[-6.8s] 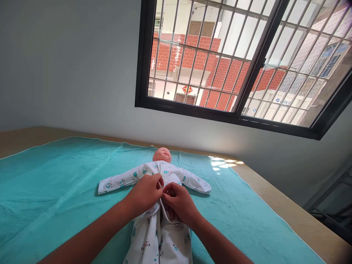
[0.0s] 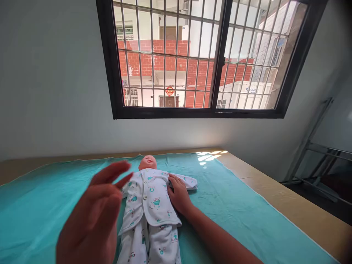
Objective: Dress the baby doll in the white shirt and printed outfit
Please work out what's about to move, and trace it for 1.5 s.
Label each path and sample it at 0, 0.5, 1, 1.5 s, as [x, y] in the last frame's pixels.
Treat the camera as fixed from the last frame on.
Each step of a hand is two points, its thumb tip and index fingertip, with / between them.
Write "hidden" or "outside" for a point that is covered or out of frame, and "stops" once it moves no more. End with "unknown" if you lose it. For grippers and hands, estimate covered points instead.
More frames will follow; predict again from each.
left hand: [124, 189]/[126, 196] [150, 188]/[149, 210] [138, 208]/[146, 204] [129, 260]/[138, 229]
right hand: [169, 187]/[166, 178] [169, 187]/[165, 177] [150, 217]/[149, 190] outside/[140, 232]

